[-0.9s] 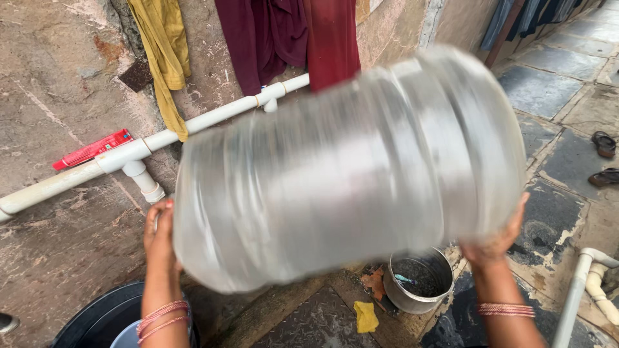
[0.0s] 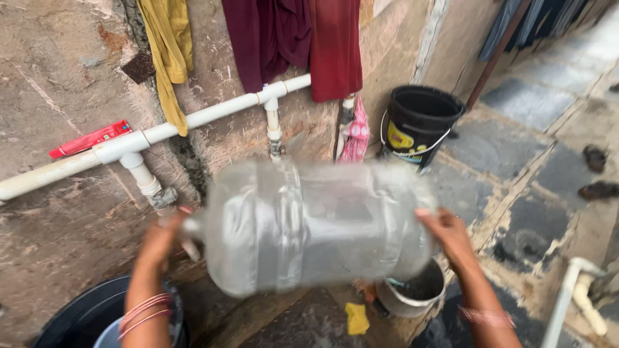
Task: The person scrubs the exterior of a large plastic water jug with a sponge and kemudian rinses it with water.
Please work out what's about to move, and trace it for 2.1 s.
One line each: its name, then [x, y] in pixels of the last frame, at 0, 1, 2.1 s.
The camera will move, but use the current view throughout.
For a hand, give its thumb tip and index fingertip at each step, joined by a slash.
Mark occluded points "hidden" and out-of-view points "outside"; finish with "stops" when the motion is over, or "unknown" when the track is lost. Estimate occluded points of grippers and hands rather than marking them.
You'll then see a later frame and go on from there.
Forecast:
large clear plastic water jug: [317, 226] [319, 290] [321, 278]
left hand: [186, 212]/[189, 210] [210, 254]/[210, 262] [206, 234]/[203, 253]
right hand: [426, 218]/[425, 217] [387, 245]/[397, 263] [397, 237]/[408, 250]

